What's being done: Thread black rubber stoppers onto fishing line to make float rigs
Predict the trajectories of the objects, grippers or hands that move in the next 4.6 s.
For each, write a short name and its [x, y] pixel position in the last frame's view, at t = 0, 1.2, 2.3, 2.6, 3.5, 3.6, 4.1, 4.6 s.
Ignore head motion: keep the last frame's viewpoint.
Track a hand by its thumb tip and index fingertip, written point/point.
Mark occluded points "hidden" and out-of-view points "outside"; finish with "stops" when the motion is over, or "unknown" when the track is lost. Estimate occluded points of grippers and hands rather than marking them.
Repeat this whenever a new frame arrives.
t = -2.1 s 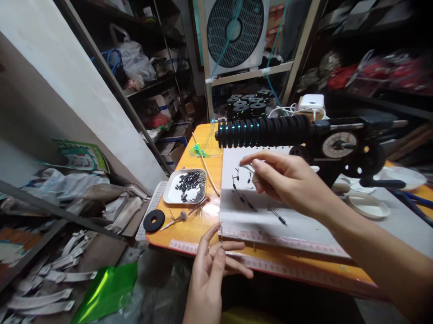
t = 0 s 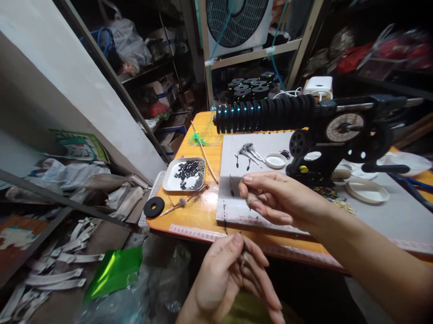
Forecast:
fishing line rig with black stoppers: [244, 245] [235, 196] [242, 247] [240, 252] [239, 261] [239, 260] [239, 258] [249, 199]
left hand: [238, 231]/[263, 263] [235, 191]/[249, 203] [235, 241]/[256, 259] [231, 253]/[246, 246] [231, 270]/[236, 270] [233, 271]/[236, 269] [227, 268]/[232, 264] [236, 178]/[251, 191]
right hand: [241, 179]/[242, 197] [227, 154]/[243, 177] [234, 158]/[240, 182] [233, 245]/[233, 244] [234, 232]/[233, 251] [234, 232]/[233, 251] [238, 225]/[234, 240] [260, 208]/[258, 213]

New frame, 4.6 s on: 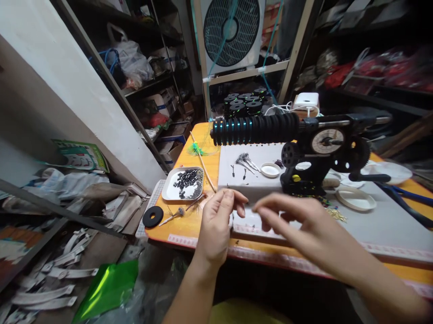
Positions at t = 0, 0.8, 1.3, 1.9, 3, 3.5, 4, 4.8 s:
fishing line rig with black stoppers: [244, 207] [243, 241] [235, 235] [232, 222] [251, 230] [254, 276] [255, 278] [245, 220]
left hand: [231, 187]/[245, 200] [243, 221]/[255, 240] [233, 218]/[249, 224] [232, 221]/[237, 234] [253, 245]/[268, 282] [253, 278]/[274, 321] [256, 286]/outside [247, 220]/[263, 238]
right hand: [254, 216]/[252, 221] [230, 161]/[238, 176] [230, 159]/[240, 177] [231, 162]/[229, 179] [242, 179]/[260, 202] [241, 184]/[256, 204] [241, 185]/[255, 203] [238, 181]/[253, 205]

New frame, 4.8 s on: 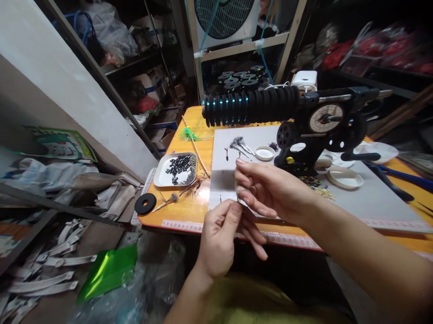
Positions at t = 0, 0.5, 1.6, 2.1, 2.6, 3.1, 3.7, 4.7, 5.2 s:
fishing line rig with black stoppers: [239, 202] [238, 235] [240, 256] [230, 236] [238, 192] [244, 235] [248, 259] [230, 252] [222, 228]
left hand: [241, 201]/[256, 218] [235, 236]/[259, 258] [234, 263]/[256, 290] [229, 244]/[221, 224] [241, 192]/[245, 202] [246, 235]/[251, 248] [241, 248]/[253, 267] [226, 255]/[219, 235] [220, 242]/[216, 234]
right hand: [232, 162]/[247, 186] [233, 158]/[248, 180] [237, 158]/[249, 180] [234, 165]/[230, 177] [235, 159]/[242, 183] [234, 156]/[246, 177] [235, 157]/[242, 179] [232, 166]/[240, 183] [235, 144]/[227, 134]

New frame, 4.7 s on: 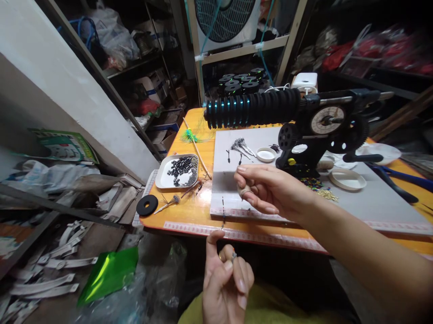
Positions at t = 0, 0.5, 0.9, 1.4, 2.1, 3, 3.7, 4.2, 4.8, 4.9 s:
fishing line rig with black stoppers: [233, 254] [224, 230] [222, 228] [252, 176] [255, 229] [237, 168] [257, 243] [245, 218] [244, 236] [242, 233]
left hand: [229, 257]/[222, 237] [222, 244]/[218, 236] [204, 240]/[205, 228] [254, 179]/[267, 198] [252, 219]/[275, 245] [238, 164]/[252, 175] [244, 201]/[260, 219] [243, 218]/[260, 244] [239, 229]/[259, 238] [240, 235]/[255, 231]
right hand: [235, 168]/[243, 185] [237, 146]/[229, 136] [235, 150]/[236, 165] [244, 155]/[247, 171] [245, 161]/[249, 176] [242, 147]/[228, 154] [236, 137]/[253, 158] [235, 140]/[249, 161] [235, 167]/[231, 187] [236, 204]/[234, 211]

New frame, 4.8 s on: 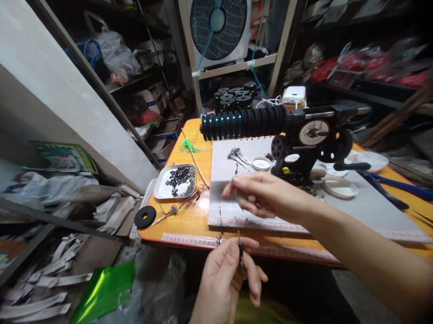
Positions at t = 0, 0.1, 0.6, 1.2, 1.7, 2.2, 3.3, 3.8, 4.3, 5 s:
fishing line rig with black stoppers: [240, 248] [239, 245] [240, 251] [245, 247] [246, 185] [255, 256] [224, 225] [248, 203] [263, 265] [262, 279]
left hand: [235, 241]/[256, 249] [237, 247]/[251, 242] [234, 257]/[238, 259] [225, 242]/[229, 231] [241, 178]/[250, 193] [242, 210]/[255, 229] [221, 229]/[217, 205] [244, 210]/[250, 191] [260, 270]/[279, 309] [260, 304]/outside
right hand: [230, 179]/[226, 198] [231, 216]/[230, 222] [236, 233]/[238, 246] [242, 230]/[242, 242] [253, 165]/[241, 165] [229, 152]/[243, 170] [224, 159]/[218, 156] [251, 169]/[256, 194] [250, 211]/[255, 237] [251, 219]/[264, 245]

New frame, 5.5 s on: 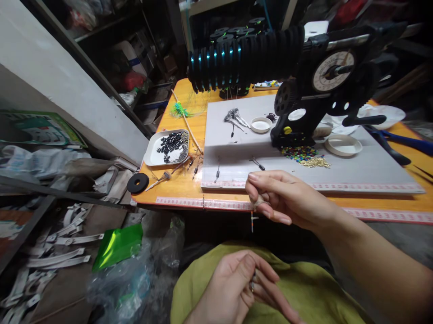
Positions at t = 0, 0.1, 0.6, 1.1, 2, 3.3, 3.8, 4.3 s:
fishing line rig with black stoppers: [252, 229] [252, 223] [250, 210] [250, 224] [249, 256] [251, 257] [255, 198] [260, 251]
left hand: [247, 252]/[275, 281] [254, 253]/[281, 271] [244, 207]/[270, 221] [246, 228]/[270, 256] [240, 254]/[273, 293] [241, 253]/[268, 289] [251, 207]/[257, 199] [257, 227]/[273, 252]
right hand: [246, 177]/[255, 201] [248, 176]/[252, 200] [248, 175]/[241, 196] [246, 171]/[264, 205] [247, 173]/[263, 204] [256, 175]/[263, 206] [253, 184]/[243, 196] [247, 171]/[261, 194]

